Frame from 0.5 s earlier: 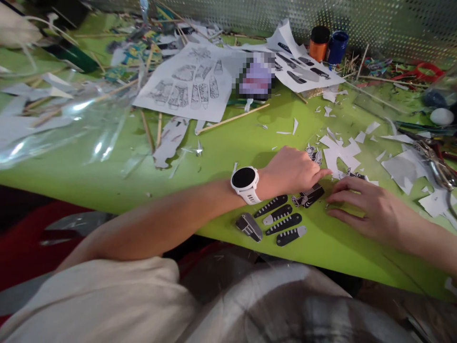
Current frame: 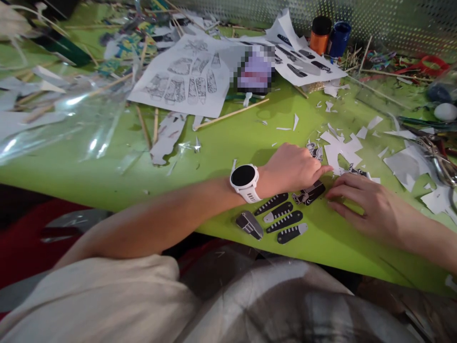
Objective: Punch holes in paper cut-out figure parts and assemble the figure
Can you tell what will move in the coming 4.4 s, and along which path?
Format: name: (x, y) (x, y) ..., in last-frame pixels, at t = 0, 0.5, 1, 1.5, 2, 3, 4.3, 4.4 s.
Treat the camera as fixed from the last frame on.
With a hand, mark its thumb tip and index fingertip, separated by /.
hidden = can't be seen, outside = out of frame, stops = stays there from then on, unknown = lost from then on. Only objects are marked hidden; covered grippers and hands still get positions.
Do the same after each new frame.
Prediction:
left hand: (334, 166)/(301, 178) (333, 167)/(302, 177) (339, 170)/(302, 178) (338, 170)/(302, 178) (338, 170)/(302, 178) (332, 167)/(301, 179) (322, 208)/(353, 200) (322, 212)/(353, 205)
right hand: (331, 201)/(326, 202) (329, 199)/(319, 203) (337, 198)/(314, 201) (335, 196)/(313, 197) (332, 196)/(318, 206) (335, 206)/(321, 199) (357, 203)/(351, 201) (359, 202)/(350, 199)

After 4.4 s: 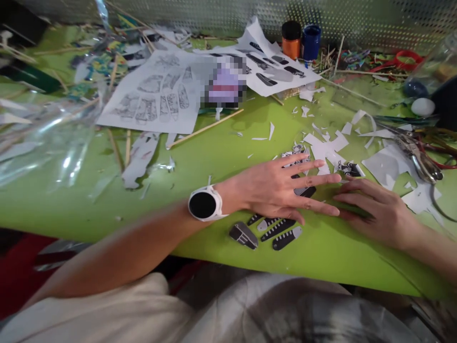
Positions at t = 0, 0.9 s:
clear plastic sheet with black paper cut-out figure parts: (276, 225) (307, 245)
left hand: (304, 221)/(334, 212) (331, 200)/(324, 198)

